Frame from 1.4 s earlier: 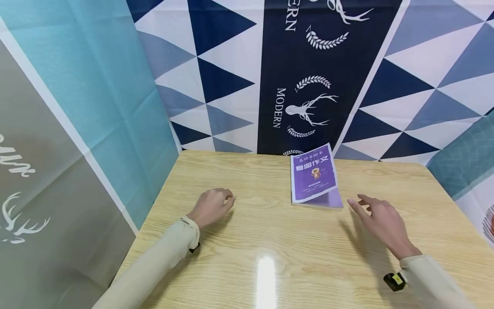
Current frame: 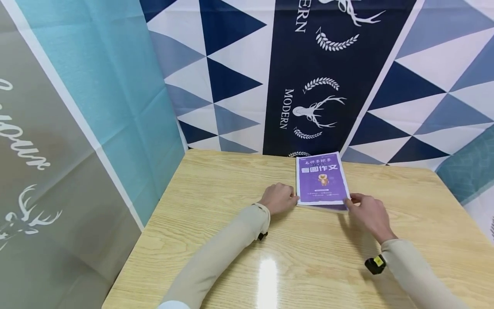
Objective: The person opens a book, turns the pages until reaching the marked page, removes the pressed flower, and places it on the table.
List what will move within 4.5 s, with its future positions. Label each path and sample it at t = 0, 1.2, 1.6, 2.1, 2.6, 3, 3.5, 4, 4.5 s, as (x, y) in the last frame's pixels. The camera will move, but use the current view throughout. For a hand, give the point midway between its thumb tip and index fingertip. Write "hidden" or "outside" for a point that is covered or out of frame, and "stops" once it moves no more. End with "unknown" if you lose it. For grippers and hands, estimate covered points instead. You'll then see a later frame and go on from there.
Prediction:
purple paperback book: (321, 181) (318, 185) (309, 191) (291, 199) (282, 203) stops
left hand: (303, 200) (305, 205) (295, 211) (275, 222) (266, 226) (274, 224) (275, 225) (281, 229) (282, 218)
right hand: (355, 197) (351, 207) (341, 213) (322, 224) (313, 229) (314, 223) (309, 227) (310, 226) (312, 215)

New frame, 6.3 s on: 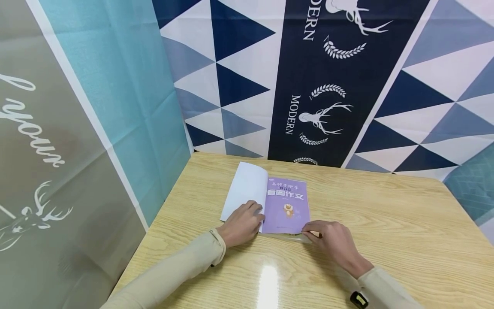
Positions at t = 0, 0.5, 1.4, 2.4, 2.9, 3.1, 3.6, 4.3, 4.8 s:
left hand: (270, 221) (276, 228) (272, 205) (272, 222) (278, 230) (278, 226) (272, 200) (270, 218) (269, 219)
right hand: (311, 233) (311, 229) (312, 239) (313, 233) (314, 229) (317, 223) (311, 237) stops

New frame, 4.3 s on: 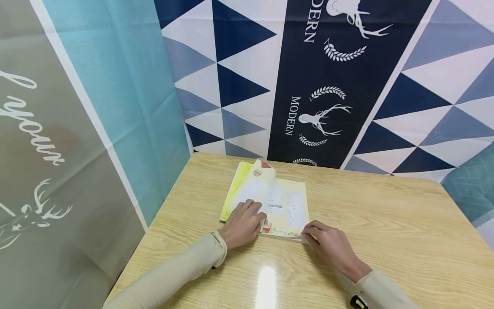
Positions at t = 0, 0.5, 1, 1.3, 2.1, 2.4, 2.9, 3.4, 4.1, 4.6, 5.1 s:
left hand: (270, 218) (269, 219) (275, 227) (276, 230) (269, 200) (271, 202) (269, 220) (276, 226) (275, 220) (270, 201) (268, 218)
right hand: (312, 235) (311, 237) (311, 234) (311, 230) (312, 238) (313, 238) (314, 236) (313, 233) (315, 220) (313, 239) (314, 236)

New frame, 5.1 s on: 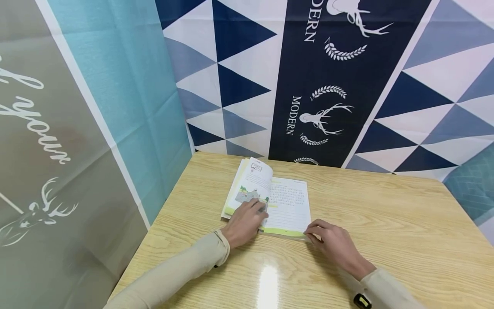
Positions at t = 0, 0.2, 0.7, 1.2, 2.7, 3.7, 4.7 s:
left hand: (270, 217) (271, 219) (284, 226) (279, 221) (276, 220) (276, 214) (271, 215)
right hand: (315, 235) (315, 235) (314, 232) (317, 219) (317, 235) (318, 221) (316, 236)

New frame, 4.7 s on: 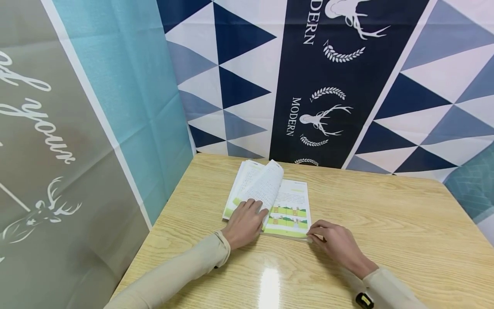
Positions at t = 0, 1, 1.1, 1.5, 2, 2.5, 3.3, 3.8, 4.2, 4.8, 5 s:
left hand: (271, 215) (278, 226) (277, 222) (272, 202) (274, 209) (271, 215) (280, 226) (278, 214) (271, 199) (271, 215) (271, 216)
right hand: (316, 236) (315, 227) (316, 224) (315, 231) (316, 238) (317, 235) (316, 230) (317, 219) (317, 237) stops

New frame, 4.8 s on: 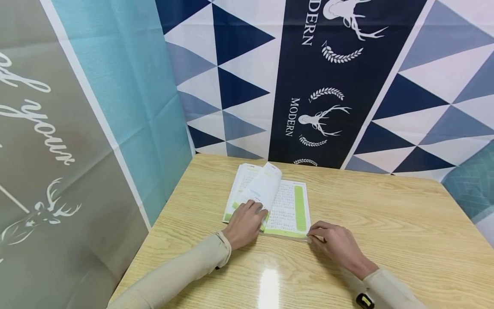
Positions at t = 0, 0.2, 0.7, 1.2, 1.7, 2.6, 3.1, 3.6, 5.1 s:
left hand: (271, 215) (270, 216) (277, 219) (279, 223) (272, 202) (272, 216) (277, 226) (277, 218) (270, 219)
right hand: (316, 237) (317, 236) (316, 234) (315, 226) (316, 235) (317, 236) (316, 231) (317, 222) (318, 235)

